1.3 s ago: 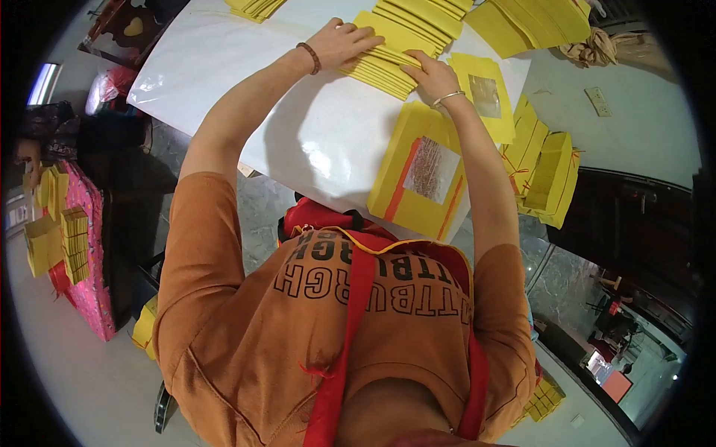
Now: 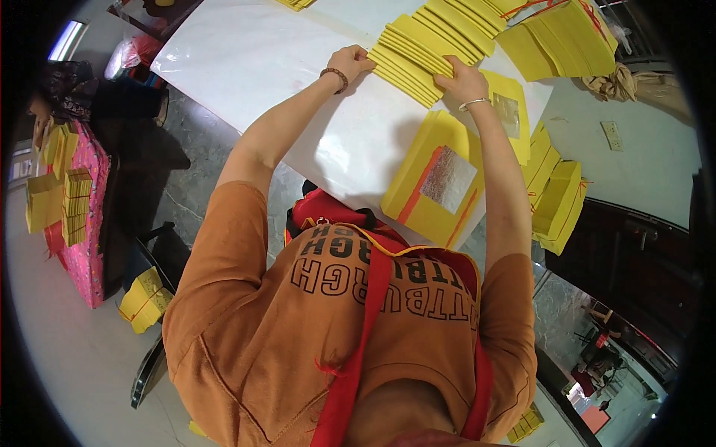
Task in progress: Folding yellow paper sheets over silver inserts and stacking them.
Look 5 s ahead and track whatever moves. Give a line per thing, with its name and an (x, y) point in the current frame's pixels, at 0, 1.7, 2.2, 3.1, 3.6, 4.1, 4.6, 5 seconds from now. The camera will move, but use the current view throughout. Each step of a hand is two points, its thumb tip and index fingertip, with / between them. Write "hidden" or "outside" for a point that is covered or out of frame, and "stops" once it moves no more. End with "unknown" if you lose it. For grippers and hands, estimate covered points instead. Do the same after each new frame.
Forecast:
stack of folded yellow papers: (409, 61) (410, 55) (419, 50) stops
folded yellow paper packet: hidden (412, 94) (384, 100) (374, 101) (379, 98) stops
left hand: (375, 64)/(365, 60) (372, 56)/(397, 42) (359, 121)/(379, 102) (352, 115)/(381, 99) (358, 111)/(387, 94) (379, 126)/(406, 100) (401, 154)/(401, 135) (401, 152)/(399, 131)
right hand: (438, 77)/(445, 59) (427, 80)/(453, 57) (403, 94)/(409, 56) (407, 89)/(407, 50) (457, 108)/(474, 81) (499, 201)/(492, 190) (468, 189)/(457, 176) (469, 194)/(466, 182)

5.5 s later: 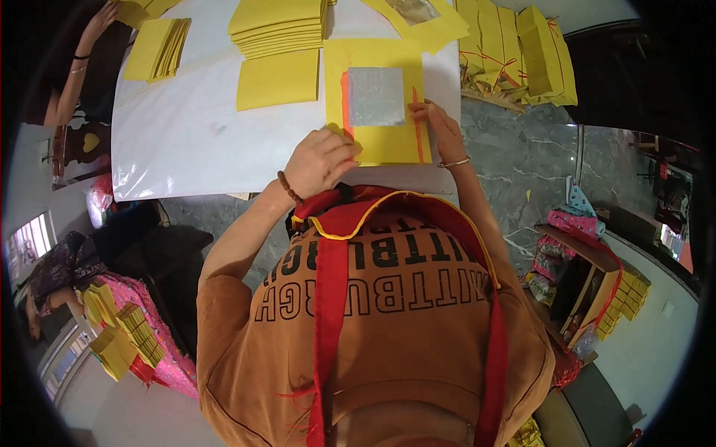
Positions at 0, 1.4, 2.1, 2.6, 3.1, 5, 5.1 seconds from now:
yellow paper sheets with silver foil: (376, 101) (375, 99) (379, 129) (374, 111) stops
left hand: (354, 165)/(357, 150) (342, 131)/(345, 132) (331, 151)/(351, 139) (339, 126)/(339, 128) (338, 114)/(333, 120) (370, 147)/(375, 110) (370, 146)/(376, 111)
right hand: (430, 111)/(413, 116) (415, 122)/(413, 109) (420, 153)/(413, 142) (407, 132)/(412, 115) (405, 122)/(412, 102) (405, 130)/(411, 100) (408, 129)/(413, 98)

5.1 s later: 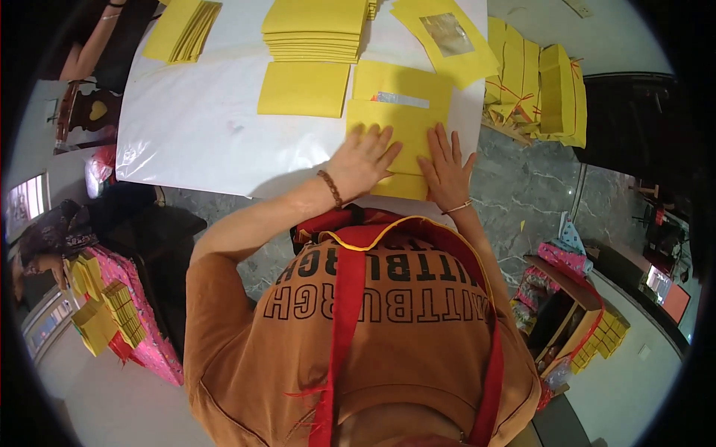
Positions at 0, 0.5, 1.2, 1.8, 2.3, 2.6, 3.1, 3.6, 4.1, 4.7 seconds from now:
yellow paper sheets with silver foil: (397, 137) (333, 89) (305, 89) stops
yellow paper sheets with silver foil: (403, 84) (403, 84) (403, 84) (399, 127) (398, 129) (398, 125) (399, 123) (403, 150) (399, 142) (394, 141)
left hand: (385, 171)/(396, 139) (314, 106)/(333, 74) (314, 116)/(304, 79) (357, 164)/(365, 138) (363, 171)/(363, 163) (360, 162)/(360, 162) (355, 156)/(358, 151) (342, 162)/(367, 152) (353, 151)/(343, 162) (349, 145)/(343, 141)
right hand: (422, 159)/(433, 130) (442, 154)/(446, 127) (423, 163)/(424, 144) (418, 155)/(418, 141) (441, 141)/(423, 141) (442, 138)/(424, 137) (422, 154)/(425, 132) (441, 175)/(434, 165) (430, 158)/(432, 146) (427, 152)/(435, 135)

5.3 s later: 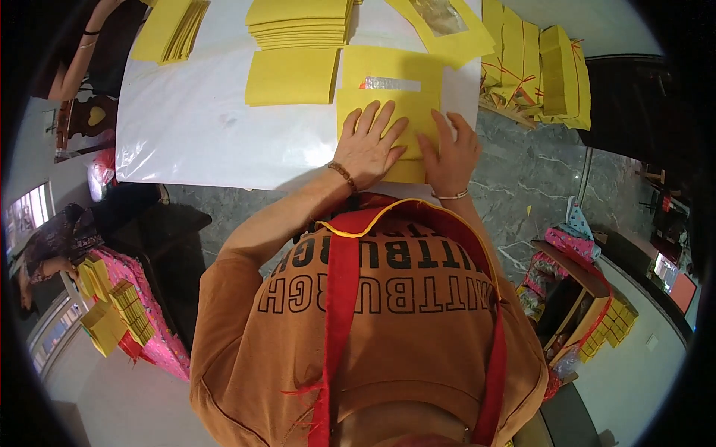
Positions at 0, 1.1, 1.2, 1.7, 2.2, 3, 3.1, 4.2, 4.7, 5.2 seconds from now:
yellow paper sheets with silver foil: (389, 124) (389, 120) (392, 111) (291, 74) (296, 75) (289, 74) stops
yellow paper sheets with silver foil: (393, 66) (393, 66) (393, 66) (393, 66) (393, 66) (390, 111) (391, 111) (391, 107) (390, 130) (385, 123)
left hand: (400, 149)/(404, 120) (384, 137)/(401, 112) (386, 127)/(396, 104) (285, 92)/(299, 66) (286, 101)/(306, 68) (358, 172)/(366, 148) (359, 168)/(366, 148) (353, 151)/(360, 135) (341, 156)/(357, 135) (344, 130)/(343, 138)
right hand: (421, 136)/(435, 117) (431, 153)/(432, 121) (464, 140)/(464, 111) (447, 142)/(444, 120) (434, 141)/(433, 126) (419, 139)/(419, 124) (424, 136)/(421, 125) (422, 143)/(424, 127) (437, 160)/(431, 148) (419, 136)/(424, 133)

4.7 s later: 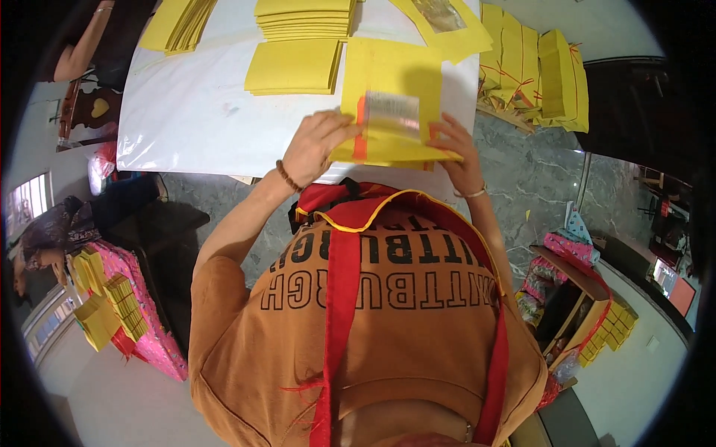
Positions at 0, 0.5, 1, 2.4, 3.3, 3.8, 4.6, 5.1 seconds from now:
yellow paper sheets with silver foil: (392, 117) (386, 112) (386, 111) (388, 112) (388, 103) (299, 65) stops
yellow paper sheets with silver foil: (393, 53) (393, 53) (393, 53) (393, 53) (393, 53) (393, 53) (393, 53) (392, 102)
left hand: (342, 143)/(359, 123) (346, 120)/(345, 128) (348, 115)/(341, 119) (381, 135)/(391, 103) (388, 125)/(399, 102) (293, 84)/(307, 56) (298, 94)/(305, 53) (356, 164)/(365, 140)
right hand: (437, 151)/(431, 138) (419, 127)/(425, 126) (422, 119)/(431, 109) (377, 139)/(387, 106) (431, 128)/(442, 100) (441, 131)/(445, 108) (422, 132)/(429, 108) (406, 132)/(407, 116)

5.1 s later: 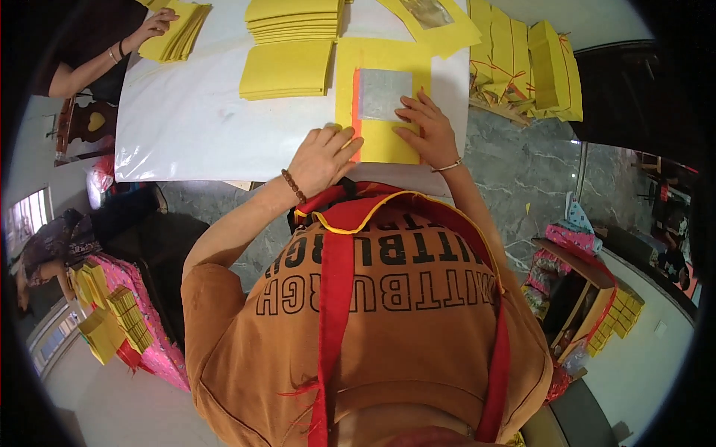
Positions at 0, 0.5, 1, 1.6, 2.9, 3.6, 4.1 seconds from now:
yellow paper sheets with silver foil: (384, 98) (385, 97) (384, 95) (383, 98) (384, 130) (383, 115) (385, 107)
left hand: (352, 163)/(359, 138) (350, 136)/(351, 129) (344, 124)/(344, 127) (343, 123)/(345, 128) (339, 158)/(346, 146) (345, 120)/(337, 133) (368, 112)/(363, 100)
right hand: (400, 128)/(400, 113) (430, 108)/(410, 108) (435, 107)/(413, 102) (435, 108)/(414, 101) (420, 164)/(415, 153) (414, 121)/(421, 103) (415, 116)/(421, 100)

